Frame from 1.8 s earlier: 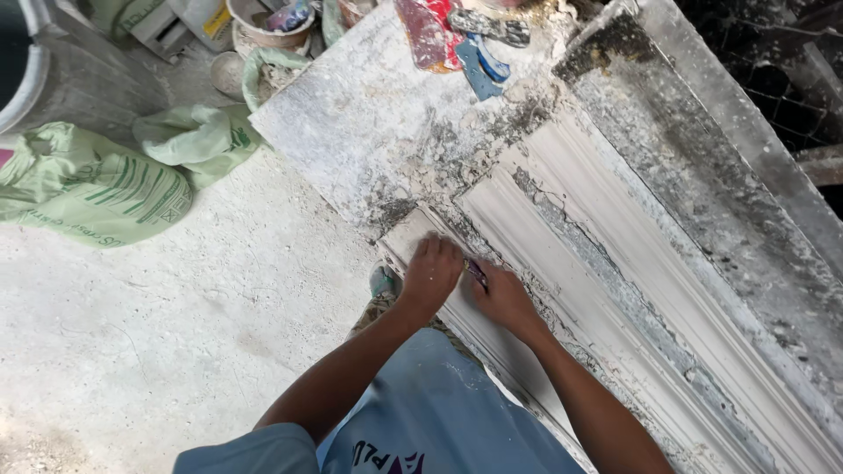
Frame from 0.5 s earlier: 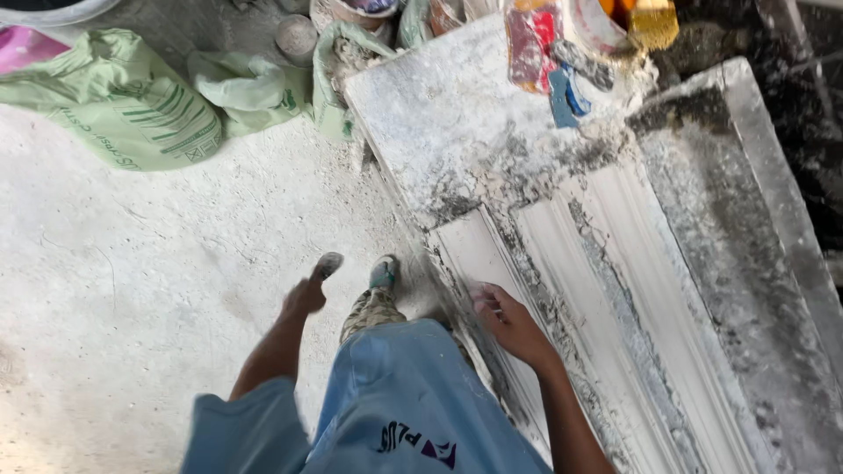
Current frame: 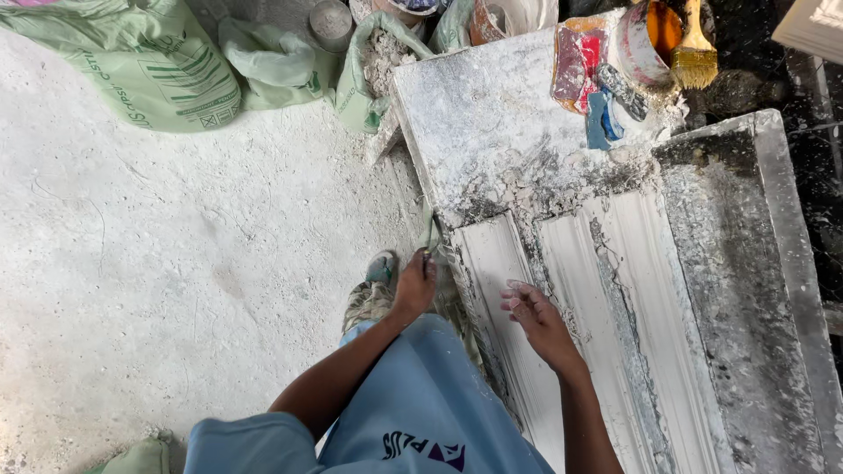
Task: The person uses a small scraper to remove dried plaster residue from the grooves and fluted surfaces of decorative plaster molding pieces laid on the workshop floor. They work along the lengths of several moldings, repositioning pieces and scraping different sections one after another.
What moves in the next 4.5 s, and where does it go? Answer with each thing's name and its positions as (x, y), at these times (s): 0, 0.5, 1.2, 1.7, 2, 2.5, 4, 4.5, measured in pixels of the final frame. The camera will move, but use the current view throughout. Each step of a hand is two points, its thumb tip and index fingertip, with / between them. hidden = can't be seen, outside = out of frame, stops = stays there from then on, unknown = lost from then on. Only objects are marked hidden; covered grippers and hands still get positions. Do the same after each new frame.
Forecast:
small metal scraper with purple handle: (428, 253) (420, 251) (429, 226) (426, 231) (430, 225) (422, 214) (434, 156) (512, 256)
left hand: (431, 250)/(427, 241) (424, 265)/(415, 233) (426, 247)/(426, 235) (426, 250)/(428, 235) (431, 239)/(432, 231) (428, 232)/(425, 224) (426, 184)/(426, 159) (495, 242)/(510, 241)
right hand: (516, 302)/(509, 287) (527, 317)/(521, 302) (503, 316)/(497, 304) (512, 306)/(506, 295) (512, 300)/(506, 286) (513, 299)/(505, 289) (510, 355)/(501, 356) (511, 418)/(496, 424)

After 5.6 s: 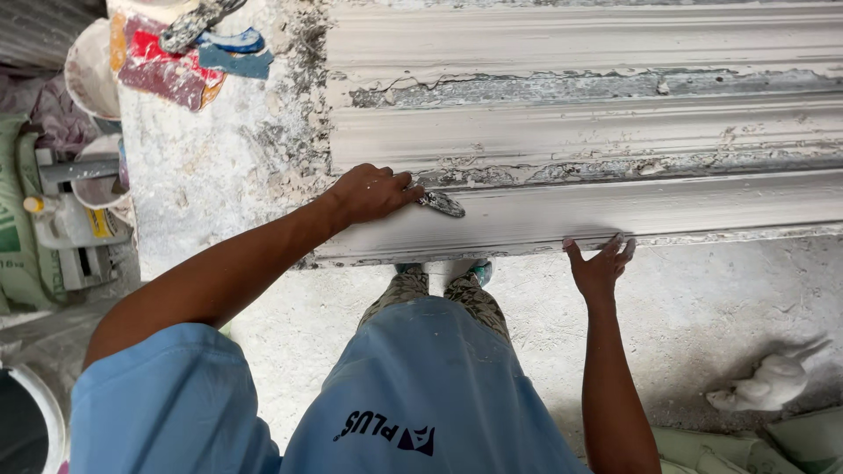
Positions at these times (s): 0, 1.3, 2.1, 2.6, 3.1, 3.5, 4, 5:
small metal scraper with purple handle: (428, 199) (486, 193) (578, 185) (594, 184) (613, 185) (631, 186) (692, 178) (734, 177)
left hand: (397, 195)/(420, 188) (465, 189)/(479, 182) (558, 184)/(571, 175) (572, 186)/(587, 178) (593, 184)/(597, 177) (613, 183)/(624, 177) (671, 177)/(688, 170) (714, 178)/(721, 170)
right hand: (565, 242)/(625, 236) (558, 238)/(620, 233) (665, 245)/(676, 230) (683, 228)/(722, 198) (689, 236)/(735, 216) (700, 222)/(738, 195) (747, 231)/(768, 194) (834, 224)/outside

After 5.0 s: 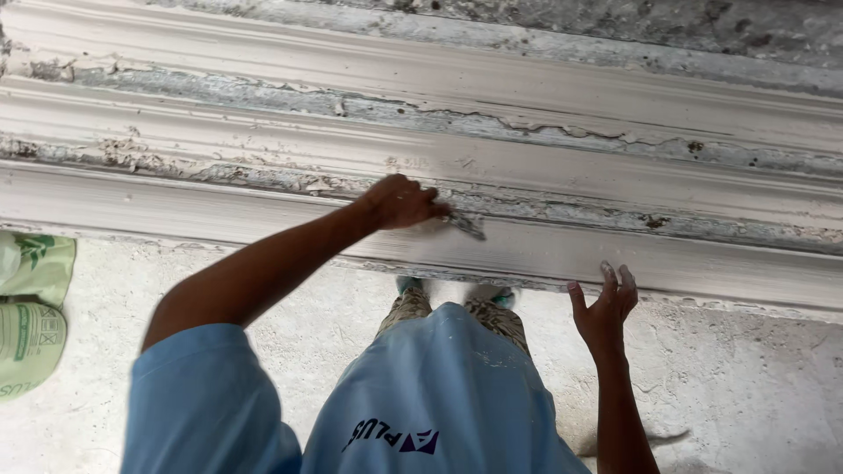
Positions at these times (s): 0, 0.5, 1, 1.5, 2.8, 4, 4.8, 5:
small metal scraper with purple handle: (454, 217) (511, 220) (536, 224) (591, 234) (673, 239) (773, 251) (826, 257) (810, 256)
left hand: (429, 214)/(446, 209) (475, 214)/(503, 208) (506, 219)/(532, 213) (569, 231)/(591, 226) (653, 241)/(669, 230) (750, 248)/(761, 237) (791, 253)/(824, 246) (787, 253)/(809, 243)
right hand: (570, 286)/(603, 265) (647, 295)/(685, 275) (682, 300)/(738, 288) (679, 300)/(736, 291) (791, 307)/outside (778, 310)/(820, 291) outside outside

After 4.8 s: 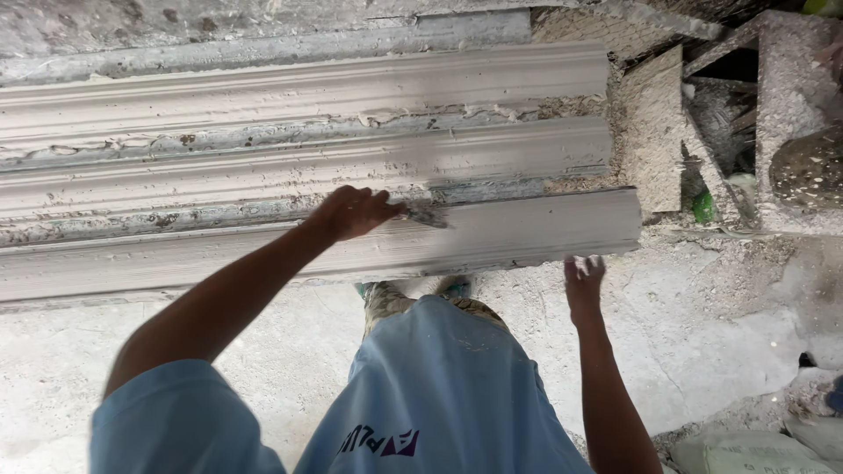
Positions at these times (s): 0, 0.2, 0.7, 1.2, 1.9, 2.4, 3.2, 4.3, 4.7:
small metal scraper with purple handle: (414, 213) (398, 215) (450, 208) (487, 209) (608, 197) (642, 201) (273, 278) outside outside
left hand: (378, 216)/(405, 202) (369, 217)/(394, 203) (423, 213)/(442, 199) (450, 204)/(475, 194) (574, 199)/(590, 189) (620, 203)/(623, 195) (294, 299)/(273, 291) outside outside
right hand: (569, 255)/(597, 253) (553, 252)/(551, 253) (548, 254)/(546, 256) (553, 261)/(547, 258) (579, 283)/(567, 280) (613, 293)/(605, 292) (387, 236)/(390, 238) outside outside

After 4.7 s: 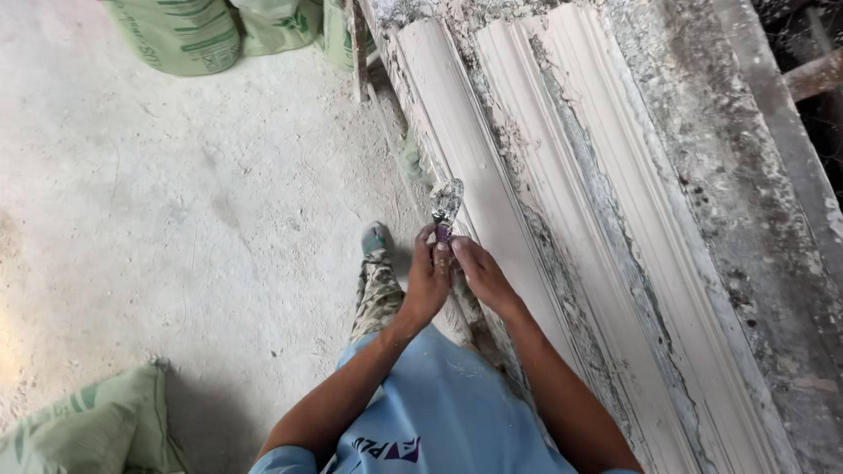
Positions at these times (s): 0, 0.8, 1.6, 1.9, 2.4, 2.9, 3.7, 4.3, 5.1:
small metal scraper with purple handle: (444, 219) (450, 160) (453, 150) (447, 139) (442, 128) (433, 102) (432, 99) (400, 83) (368, 101)
left hand: (445, 250)/(438, 229) (477, 205)/(442, 168) (479, 197)/(439, 163) (474, 187)/(433, 152) (468, 173)/(428, 137) (460, 152)/(421, 123) (455, 137)/(416, 101) (408, 111)/(390, 75) (362, 113)/(365, 128)
right hand: (459, 246)/(446, 247) (442, 157)/(458, 165) (445, 147)/(454, 159) (441, 138)/(453, 154) (436, 126)/(447, 141) (430, 108)/(443, 127) (422, 88)/(436, 107) (395, 51)/(413, 68) (500, 196)/(495, 207)

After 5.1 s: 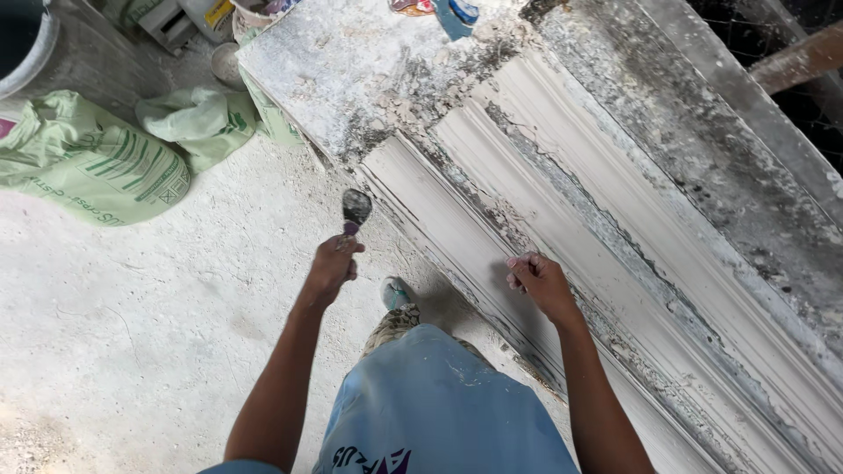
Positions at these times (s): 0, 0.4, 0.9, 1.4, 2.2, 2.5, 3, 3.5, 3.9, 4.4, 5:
small metal scraper with purple handle: (353, 219) (348, 251) (393, 208) (402, 207) (420, 223) (422, 225) (451, 252) (481, 282) (498, 300) (500, 302) (516, 315)
left hand: (353, 234)/(361, 244) (342, 271)/(332, 255) (361, 216)/(385, 206) (372, 203)/(384, 203) (389, 216)/(403, 217) (397, 221)/(409, 224) (427, 249)/(442, 250) (457, 278)/(468, 279) (473, 294)/(484, 293) (477, 294)/(488, 297) (493, 314)/(509, 310)
right hand: (514, 261)/(512, 269) (513, 308)/(511, 317) (517, 374)/(510, 374) (495, 385)/(496, 375) (486, 364)/(489, 356) (486, 365)/(489, 357) (473, 353)/(476, 343) (480, 369)/(483, 360) (493, 390)/(495, 380) (512, 413)/(513, 401) (583, 469)/(580, 456)

